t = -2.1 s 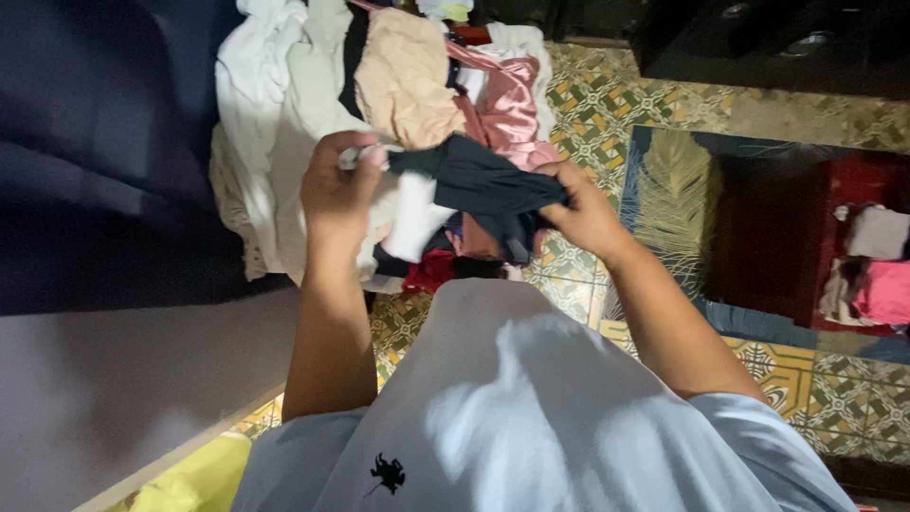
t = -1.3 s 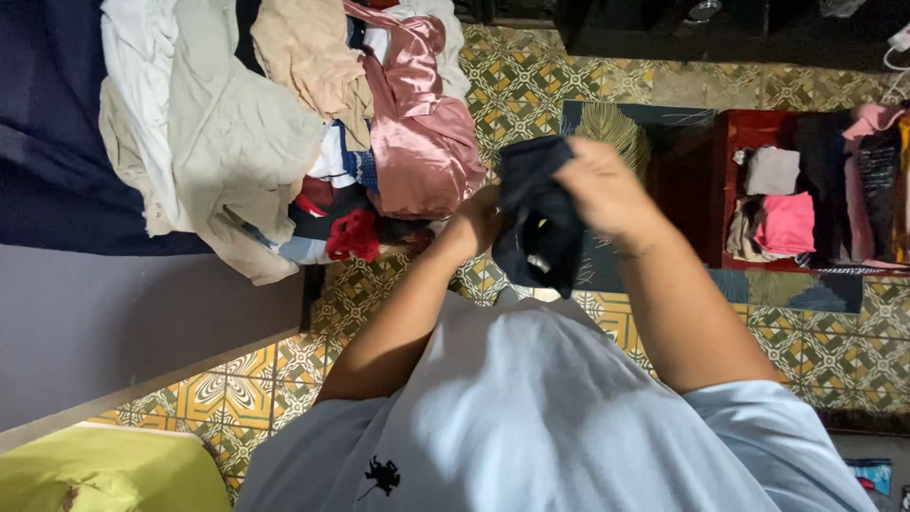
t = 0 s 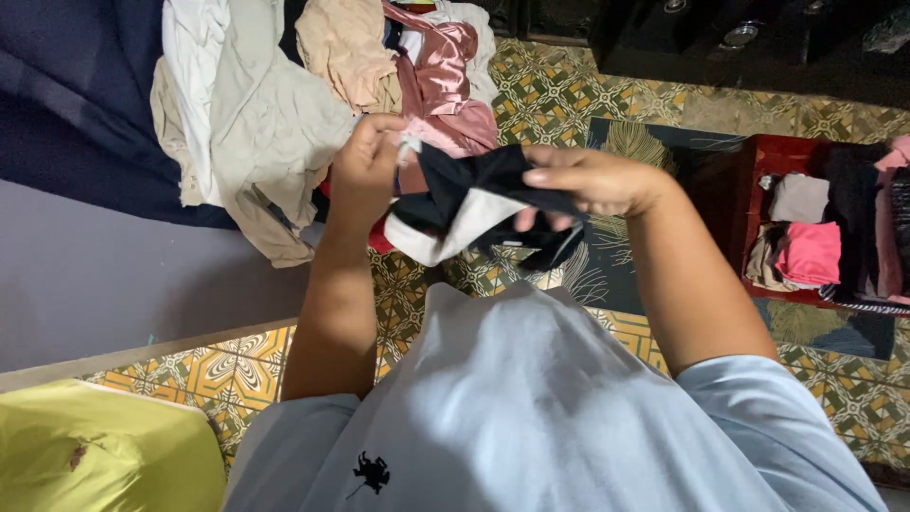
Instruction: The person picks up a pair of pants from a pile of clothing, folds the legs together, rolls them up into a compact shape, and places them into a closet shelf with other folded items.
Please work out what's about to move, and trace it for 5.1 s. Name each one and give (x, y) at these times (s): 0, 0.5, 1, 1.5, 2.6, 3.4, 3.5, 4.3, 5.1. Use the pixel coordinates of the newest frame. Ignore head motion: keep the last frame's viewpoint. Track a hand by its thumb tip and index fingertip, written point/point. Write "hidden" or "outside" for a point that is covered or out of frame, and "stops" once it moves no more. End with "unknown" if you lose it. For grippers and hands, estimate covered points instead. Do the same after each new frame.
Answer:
black underwear with white panel: (481, 196) (478, 165) (383, 150) (321, 107) (238, 103) (290, 89) (299, 79) (571, 253) (751, 367)
left hand: (400, 136)/(408, 127) (381, 227)/(368, 202) (247, 159)/(265, 149) (216, 100)/(214, 79) (134, 117)/(146, 109) (290, 96)/(281, 81) (297, 86)/(285, 69) (553, 229)/(588, 202) (763, 343)/(749, 323)
right hand: (535, 167)/(513, 157) (613, 115)/(602, 96) (508, 144)/(510, 131) (430, 59)/(428, 63) (352, 97)/(350, 100) (338, 124)/(351, 105) (341, 122)/(356, 104) (612, 256)/(612, 222) (729, 389)/(714, 348)

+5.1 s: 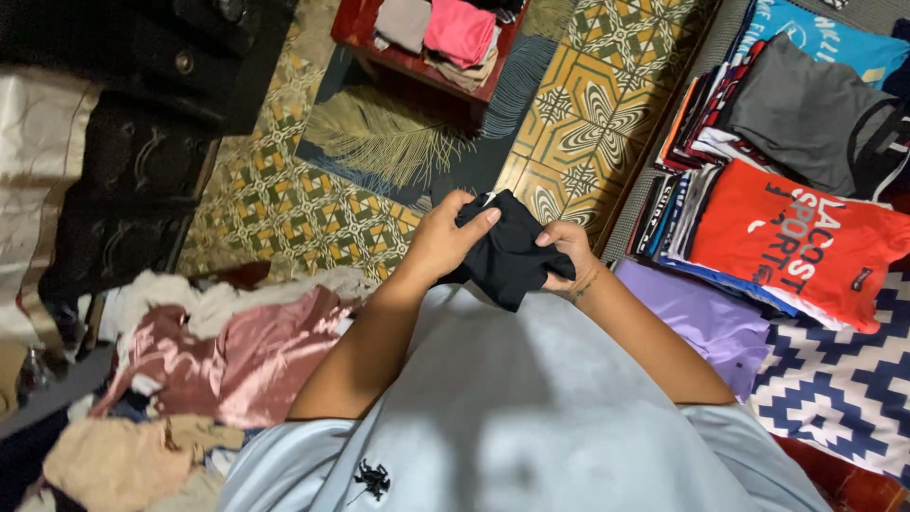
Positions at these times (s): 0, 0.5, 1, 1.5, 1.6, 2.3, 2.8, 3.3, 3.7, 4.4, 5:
black underwear with white panel: (508, 249) (411, 61) (397, 2) (391, 12) (392, 13) (397, 26) (397, 26) (397, 26) (397, 26) (397, 26) hidden
light beige button-up shirt: (185, 495) (185, 495) (185, 495) (185, 495) (185, 495) (185, 495) (185, 495) (185, 495) outside outside outside
left hand: (492, 216)/(477, 204) (384, 39)/(375, 55) outside (414, 50)/(420, 30) (415, 53)/(423, 32) (387, 286)/(386, 282) (330, 454)/(322, 453) outside outside outside outside
right hand: (540, 238)/(499, 234) (436, 81)/(442, 64) (456, 105)/(455, 102) (457, 110)/(462, 107) (460, 114)/(465, 110) (456, 224)/(449, 219) (388, 333)/(385, 329) (357, 437)/(357, 423) (318, 478)/(319, 458) outside outside

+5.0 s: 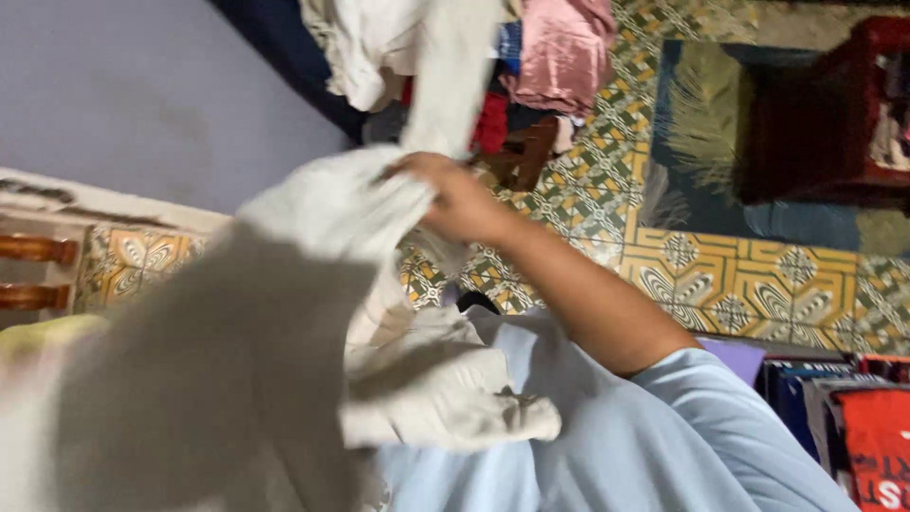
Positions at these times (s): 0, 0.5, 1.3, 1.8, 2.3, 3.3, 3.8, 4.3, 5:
light beige button-up shirt: (306, 299) (400, 198) (443, 219) (418, 234) (396, 237) (389, 251) (390, 256) (386, 243) (422, 240)
left hand: (265, 73)/(251, 66) (320, 210)/(296, 183) (365, 200)/(375, 186) (363, 255)/(376, 256) (340, 262)/(343, 255) (336, 291)/(329, 284) (344, 299)/(336, 283) (339, 271)/(322, 253) (370, 262)/(360, 253)
right hand: (403, 209)/(385, 177) (456, 148)/(442, 155) (493, 199)/(487, 177) (402, 252)/(415, 222) (373, 260)/(380, 232) (367, 282)/(366, 253) (367, 290)/(362, 258) (346, 316)/(349, 252) (404, 274)/(408, 263)

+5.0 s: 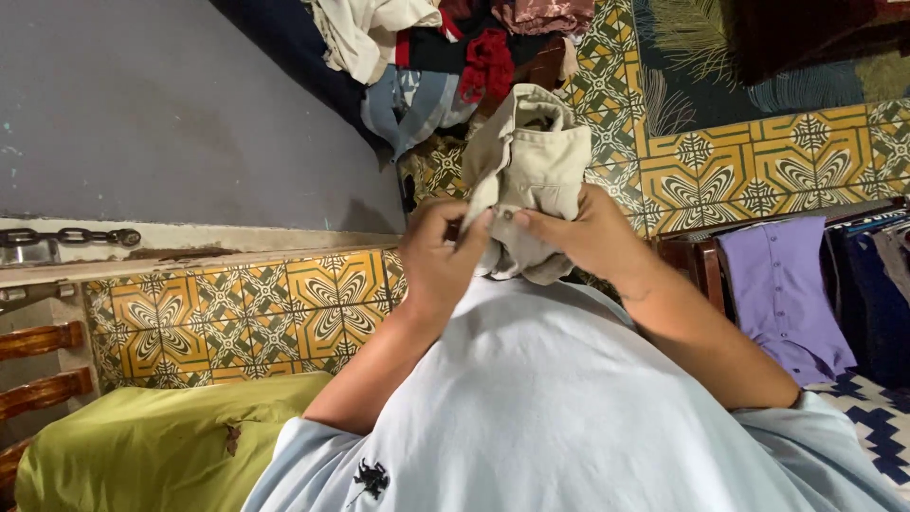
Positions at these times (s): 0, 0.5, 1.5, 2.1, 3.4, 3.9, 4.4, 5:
light beige button-up shirt: (526, 178) (525, 170) (511, 143) (502, 160) (504, 351) (455, 398) (319, 425) (247, 407)
left hand: (486, 215)/(471, 209) (480, 219)/(477, 194) (496, 239)/(481, 216) (455, 191)/(450, 175) (496, 411)/(474, 406) (459, 464)/(453, 472) (379, 465)/(343, 453) (268, 467)/(237, 462)
right hand: (524, 218)/(518, 208) (513, 204)/(510, 187) (538, 177)/(524, 146) (509, 219)/(498, 175) (511, 386)/(494, 356) (466, 417)/(454, 391) (364, 478)/(328, 445) (338, 423)/(320, 400)

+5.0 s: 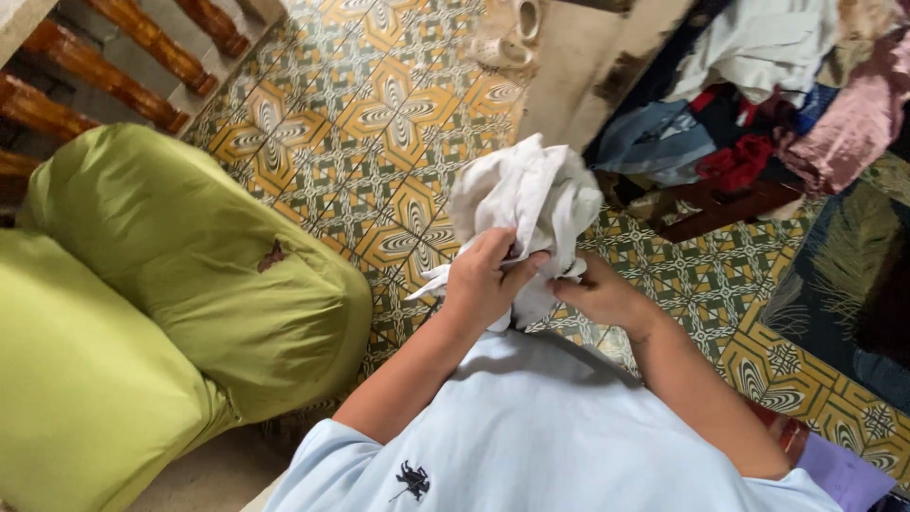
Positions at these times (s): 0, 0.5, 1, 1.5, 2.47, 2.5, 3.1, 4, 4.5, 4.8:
light beige button-up shirt: (529, 210) (494, 218) (521, 217) (562, 250) (762, 362) (766, 365) (824, 424) (845, 438) (834, 423) (816, 399)
left hand: (543, 260)/(520, 237) (472, 262)/(460, 244) (485, 266)/(476, 257) (517, 259)/(517, 249) (708, 380)/(715, 366) (713, 384)/(722, 370) (761, 425)/(757, 398) (792, 450)/(796, 444) (783, 455)/(773, 427) (803, 412)/(789, 396)
right hand: (552, 286)/(540, 261) (510, 247)/(498, 220) (539, 256)/(526, 224) (574, 256)/(555, 249) (734, 384)/(739, 356) (737, 385)/(739, 360) (785, 424)/(784, 408) (807, 441)/(786, 430) (852, 459)/(835, 420) (801, 453)/(810, 448)

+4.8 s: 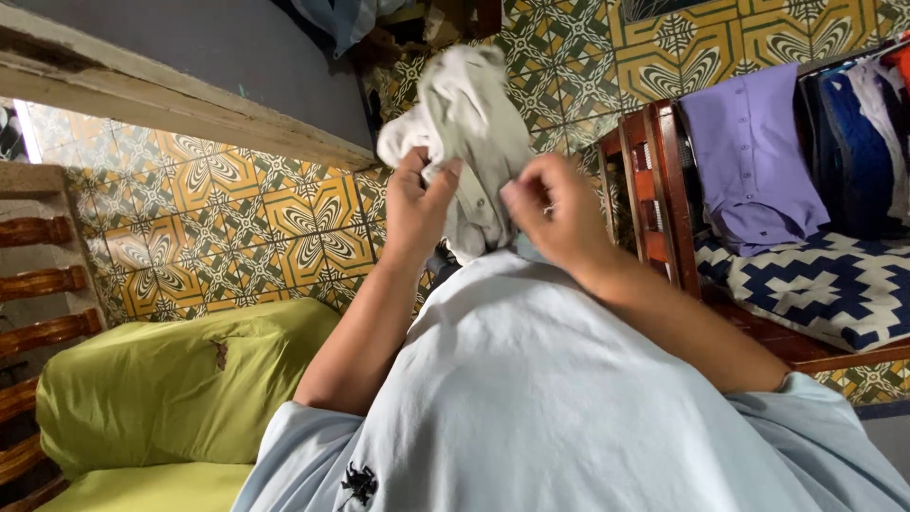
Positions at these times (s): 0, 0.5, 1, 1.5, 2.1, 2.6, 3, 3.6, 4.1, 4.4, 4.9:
light beige button-up shirt: (469, 142) (489, 155) (513, 183) (503, 155) (503, 70) (520, 39) outside outside outside outside outside
left hand: (460, 167)/(458, 158) (458, 194)/(449, 171) (475, 185)/(461, 164) (492, 194)/(491, 175) (481, 98)/(470, 69) (480, 61)/(493, 15) (504, 30)/outside outside outside outside outside
right hand: (505, 194)/(523, 178) (529, 186)/(531, 168) (554, 171)/(539, 174) (514, 189)/(516, 180) (497, 103)/(503, 99) (511, 68)/(522, 62) (536, 34)/(542, 36) outside outside outside outside

